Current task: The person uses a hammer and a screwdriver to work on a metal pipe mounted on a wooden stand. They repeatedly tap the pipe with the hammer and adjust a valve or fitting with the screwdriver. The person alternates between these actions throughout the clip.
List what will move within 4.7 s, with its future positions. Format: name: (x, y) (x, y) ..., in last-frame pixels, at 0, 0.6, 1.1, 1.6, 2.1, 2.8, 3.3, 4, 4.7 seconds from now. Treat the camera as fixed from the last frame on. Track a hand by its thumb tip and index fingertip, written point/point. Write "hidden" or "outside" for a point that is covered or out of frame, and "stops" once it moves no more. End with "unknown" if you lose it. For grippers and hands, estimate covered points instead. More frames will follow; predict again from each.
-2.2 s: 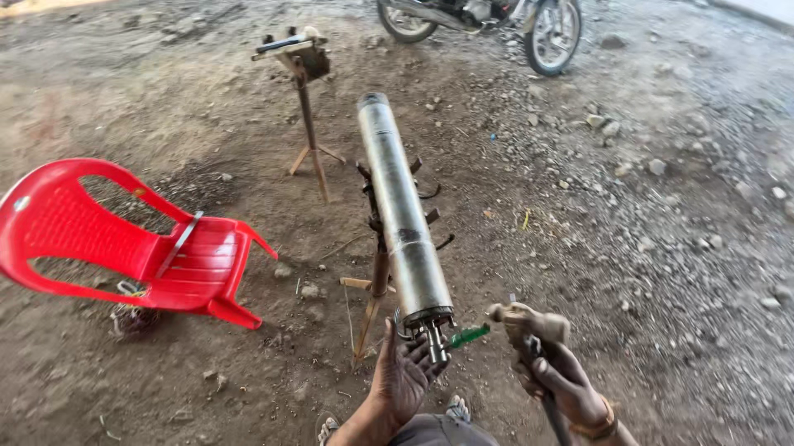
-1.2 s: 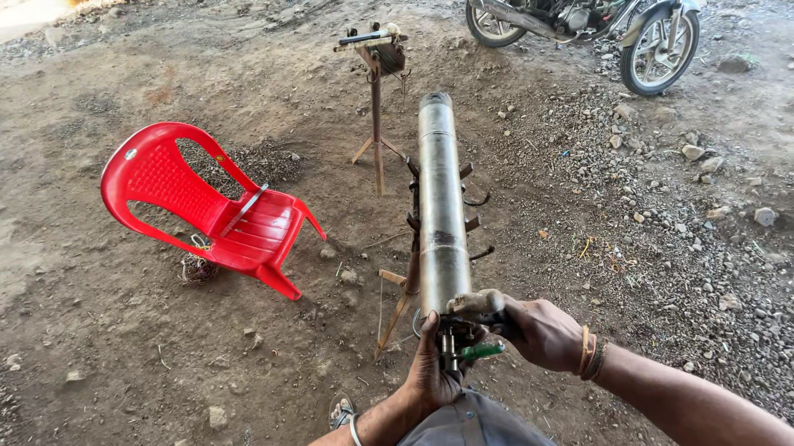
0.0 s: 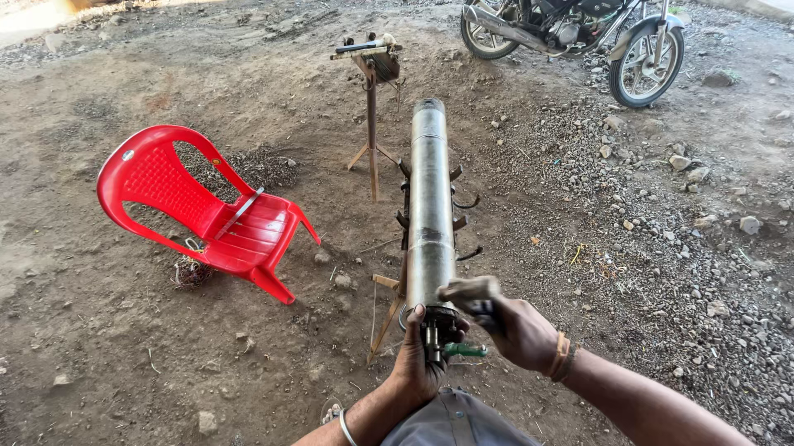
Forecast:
ball-peen hammer: (479, 301) (466, 300) (477, 299) (476, 301) (476, 308) (489, 318) (492, 321) (474, 317) (472, 310)
left hand: (415, 308)/(446, 313) (416, 306)/(448, 312) (418, 304)/(445, 311) (418, 307)/(445, 315) (414, 309)/(439, 313) (399, 310)/(429, 317) (397, 305)/(424, 316) (397, 303)/(422, 315) (400, 304)/(425, 310)
right hand: (478, 316)/(480, 312) (474, 314)/(480, 310) (478, 317)/(481, 307) (481, 318)/(483, 304) (483, 323)/(476, 308) (475, 330)/(473, 329) (477, 332)/(473, 336) (473, 331)/(467, 334) (476, 328)/(474, 330)

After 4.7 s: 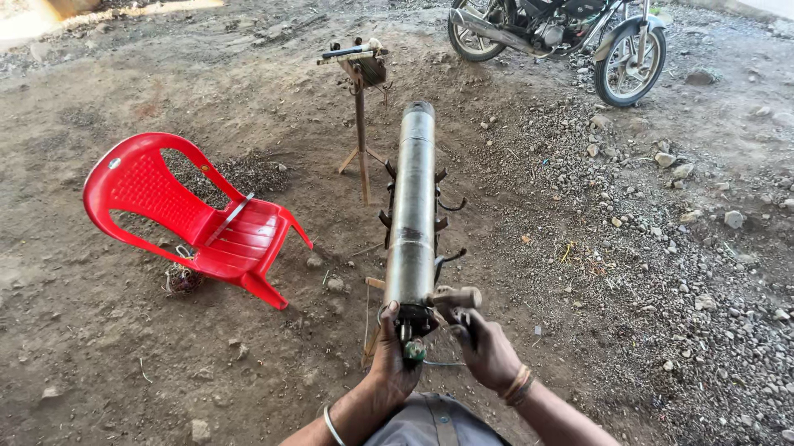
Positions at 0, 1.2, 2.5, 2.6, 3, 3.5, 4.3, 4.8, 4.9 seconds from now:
ball-peen hammer: (459, 310) (441, 285) (430, 278) (430, 278) (436, 274) (448, 281) (547, 238) (519, 229) (518, 235)
left hand: (387, 305)/(413, 311) (400, 296)/(429, 302) (418, 307)/(437, 306) (414, 310)/(436, 305) (421, 305)/(435, 305) (422, 305)/(434, 308) (409, 311)/(420, 314) (402, 314)/(416, 317) (404, 315)/(416, 319)
right hand: (464, 327)/(462, 329) (451, 296)/(466, 289) (441, 288)/(453, 282) (443, 287)/(455, 281) (448, 295)/(459, 289) (457, 300)/(462, 296) (525, 211)/(516, 233) (539, 185)/(530, 203) (547, 189)/(537, 206)

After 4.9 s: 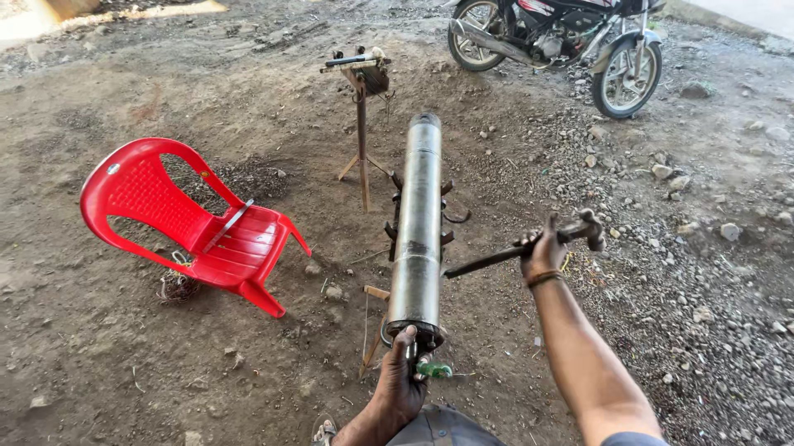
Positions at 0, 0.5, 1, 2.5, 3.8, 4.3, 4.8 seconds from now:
green-handled screwdriver: (432, 369) (432, 369) (436, 371) (426, 384) (462, 371) (394, 381) (475, 357)
left hand: (411, 330)/(422, 333) (419, 339)/(435, 347) (401, 332)/(425, 348) (417, 352)/(435, 351) (428, 354)/(449, 323) stops
right hand: (556, 202)/(546, 219) (529, 254)/(530, 258) (447, 394)/(452, 376) (426, 383)/(433, 375) (494, 365)/(490, 359) (373, 385)/(373, 383) (463, 361)/(466, 344)

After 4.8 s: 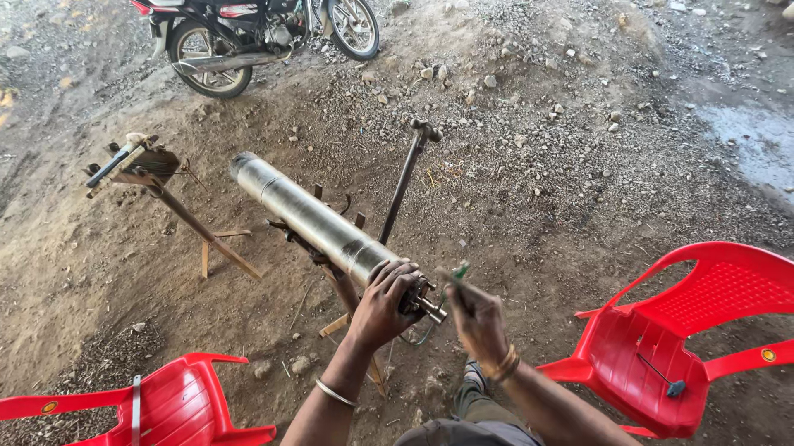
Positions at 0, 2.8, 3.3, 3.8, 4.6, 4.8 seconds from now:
green-handled screwdriver: (457, 275) hidden hidden (432, 285) stops
teal T-handle hex key: (667, 382) (667, 382) hidden hidden (474, 360) (458, 344)
right hand: (451, 287)/(442, 275) (611, 366)/(615, 369) unknown

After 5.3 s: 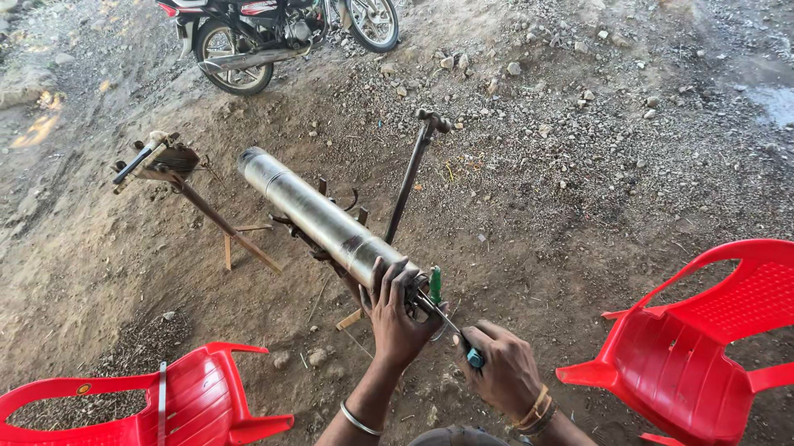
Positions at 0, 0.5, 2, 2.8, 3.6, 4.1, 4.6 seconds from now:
teal T-handle hex key: (468, 349) (478, 343) (479, 336) (480, 336) (478, 341) stops
right hand: (457, 344)/(465, 338) (481, 347)/(489, 315) (481, 350)/(504, 315) (503, 320)/(485, 348) (476, 361)/(503, 313) (478, 348)/(498, 320) (474, 342)/(471, 326)

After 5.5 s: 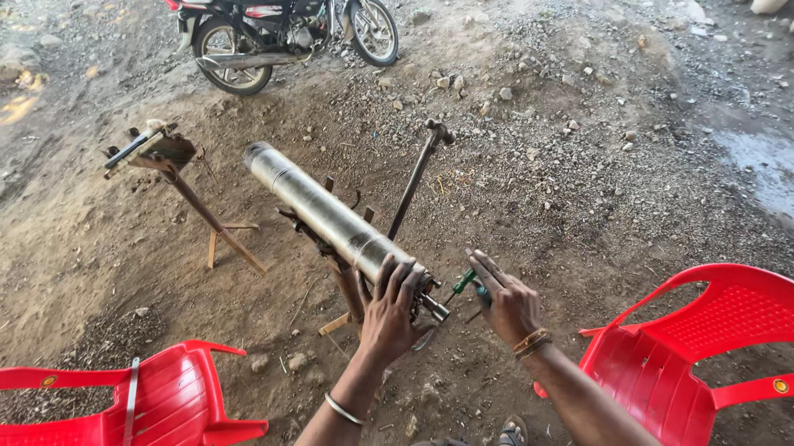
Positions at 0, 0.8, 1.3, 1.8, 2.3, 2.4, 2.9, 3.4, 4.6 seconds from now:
green-handled screwdriver: (460, 285) (411, 331) (453, 281) (423, 338) (421, 320) (437, 296) (451, 305) (407, 345) (433, 300)
teal T-handle hex key: (480, 297) (416, 370) (474, 303) (438, 370) (435, 363) (449, 345) (465, 326) (420, 374) (448, 323)
left hand: (437, 331)/(415, 267) (417, 319)/(423, 265) (433, 320)/(422, 266) (425, 322)/(421, 265) (428, 325)/(424, 265) (427, 328)/(423, 267) (424, 316)/(424, 268) (424, 319)/(423, 268) (432, 314)/(423, 268)
right hand: (473, 285)/(470, 263) (396, 358)/(390, 341) (474, 288)/(472, 278) (427, 368)/(422, 344) (421, 351)/(410, 324) (436, 333)/(425, 306) (456, 313)/(457, 294) (396, 370)/(393, 363) (430, 301)/(434, 289)

